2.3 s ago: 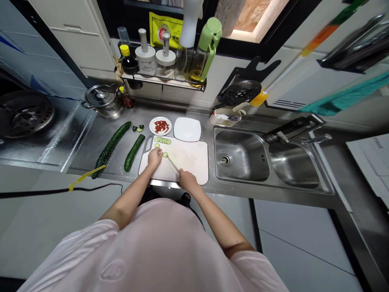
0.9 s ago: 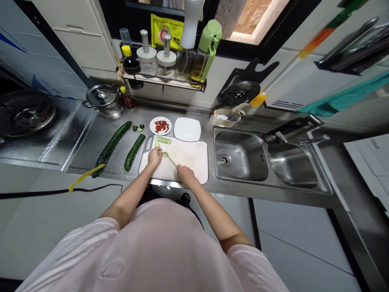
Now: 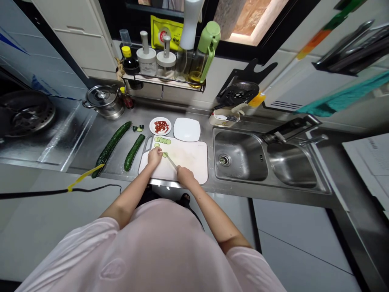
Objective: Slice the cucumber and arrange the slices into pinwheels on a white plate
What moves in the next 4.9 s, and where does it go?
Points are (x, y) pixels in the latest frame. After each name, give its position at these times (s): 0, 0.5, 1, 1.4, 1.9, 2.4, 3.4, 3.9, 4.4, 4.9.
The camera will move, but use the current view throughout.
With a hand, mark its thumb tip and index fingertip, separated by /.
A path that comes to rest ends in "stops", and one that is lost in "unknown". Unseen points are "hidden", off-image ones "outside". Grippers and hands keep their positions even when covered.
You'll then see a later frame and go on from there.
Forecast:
kitchen knife: (173, 163) (175, 166) (174, 166) (179, 166) (186, 166) (189, 163) (188, 163) (188, 162) (187, 162) (182, 165)
cucumber slice: (165, 154) (165, 154) (166, 154) (166, 154) (166, 155) (157, 147) hidden hidden (156, 147) (156, 147)
cucumber slice: (169, 141) (169, 141) (169, 141) (169, 141) (169, 141) (169, 141) (169, 141) (169, 143) (170, 151) (170, 151)
left hand: (161, 153)/(162, 151) (161, 153)/(162, 151) (163, 154)/(163, 151) (164, 155)/(163, 151) (164, 155)/(164, 153) (155, 148)/(155, 146) (167, 144)/(168, 139) (168, 143)/(169, 142) (169, 151)/(169, 149) (166, 151)/(168, 149)
right hand: (180, 173)/(178, 171) (183, 178)/(181, 175) (182, 179)/(181, 176) (183, 175)/(183, 174) (191, 176)/(190, 172) (192, 173)/(192, 169) (192, 173)/(192, 170) (192, 173)/(192, 171) (192, 173)/(191, 171) (187, 175)/(187, 173)

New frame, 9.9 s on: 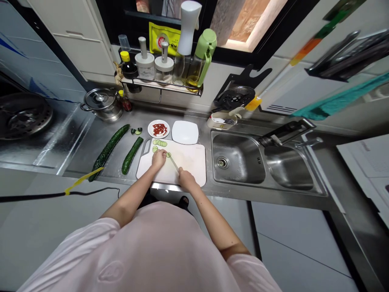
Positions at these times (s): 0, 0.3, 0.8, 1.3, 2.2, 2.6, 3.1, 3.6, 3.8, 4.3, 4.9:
kitchen knife: (175, 164) (175, 164) (176, 166) (176, 167) (175, 164) (177, 168) (185, 165) stops
cucumber slice: (169, 155) (168, 155) (168, 154) (168, 155) (168, 154) (168, 154) (168, 155) (155, 152) (155, 152) (155, 152) hidden
left hand: (164, 154)/(167, 153) (164, 154)/(166, 153) (164, 155)/(166, 153) (164, 155)/(166, 153) (164, 154)/(166, 153) (165, 154)/(167, 152) (166, 155)/(166, 154) (153, 153)/(153, 151) (152, 154)/(152, 151) (152, 153)/(153, 152) (164, 145)/(165, 141)
right hand: (182, 176)/(179, 173) (181, 176)/(179, 173) (183, 180)/(181, 176) (184, 180)/(182, 177) (182, 176)/(179, 173) (184, 181)/(182, 178) (191, 177)/(190, 176) (191, 175)/(190, 174) (191, 175)/(190, 174) (190, 175)/(190, 173) (191, 175)/(194, 167)

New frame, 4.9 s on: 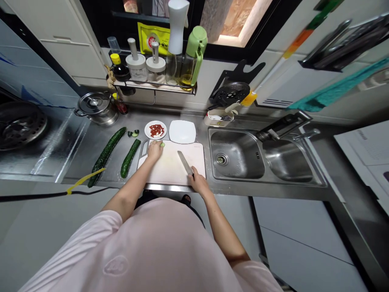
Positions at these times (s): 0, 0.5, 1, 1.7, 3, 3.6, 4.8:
kitchen knife: (185, 164) (187, 164) (184, 164) (175, 168) (174, 164) stops
cucumber slice: (163, 144) (163, 146) (166, 154) stops
left hand: (162, 146)/(163, 142) (163, 146)/(163, 146) (164, 155)/(164, 154) stops
right hand: (190, 175)/(193, 167) (191, 176)/(193, 168) (188, 176)/(189, 170) (181, 179)/(181, 174) (183, 175)/(180, 171) stops

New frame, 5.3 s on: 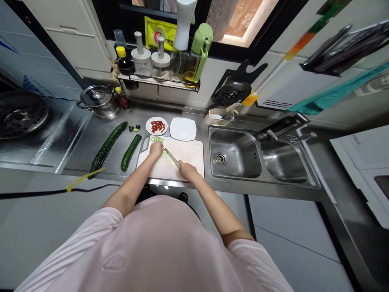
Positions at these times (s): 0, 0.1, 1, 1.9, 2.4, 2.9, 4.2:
kitchen knife: (174, 160) (174, 160) (177, 163) (174, 160) (176, 163) (185, 162) (185, 162)
cucumber slice: (165, 151) (165, 151) (165, 152) (166, 151) (166, 151) (167, 151) (154, 152)
left hand: (163, 149)/(163, 148) (163, 149)/(163, 148) (162, 149)/(163, 148) (163, 149)/(163, 148) (163, 151)/(165, 149) (164, 150)/(166, 150) (152, 152)/(152, 150)
right hand: (183, 169)/(180, 167) (184, 170)/(180, 167) (186, 175)/(183, 172) (182, 171)/(179, 167) (184, 175)/(183, 173) (189, 173)/(189, 173) (188, 173)/(188, 171)

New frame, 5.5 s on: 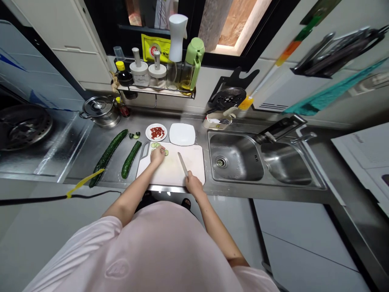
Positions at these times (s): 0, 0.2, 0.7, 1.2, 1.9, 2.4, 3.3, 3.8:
kitchen knife: (184, 165) (183, 165) (183, 165) (176, 167) stops

